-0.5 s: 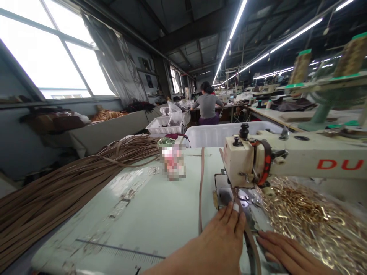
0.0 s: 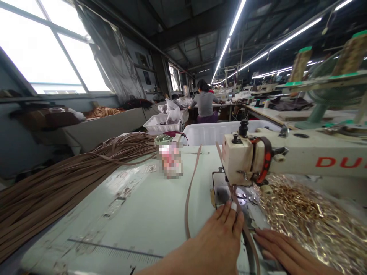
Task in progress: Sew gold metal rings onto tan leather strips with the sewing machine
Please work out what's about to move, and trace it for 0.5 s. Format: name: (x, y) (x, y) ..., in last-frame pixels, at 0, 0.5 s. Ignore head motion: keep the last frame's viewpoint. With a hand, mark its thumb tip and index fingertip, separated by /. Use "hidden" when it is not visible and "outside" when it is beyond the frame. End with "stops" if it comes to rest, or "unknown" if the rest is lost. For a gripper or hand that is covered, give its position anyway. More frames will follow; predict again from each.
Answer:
tan leather strip: (247, 233) (250, 245)
left hand: (253, 265)/(245, 214) outside/(246, 214)

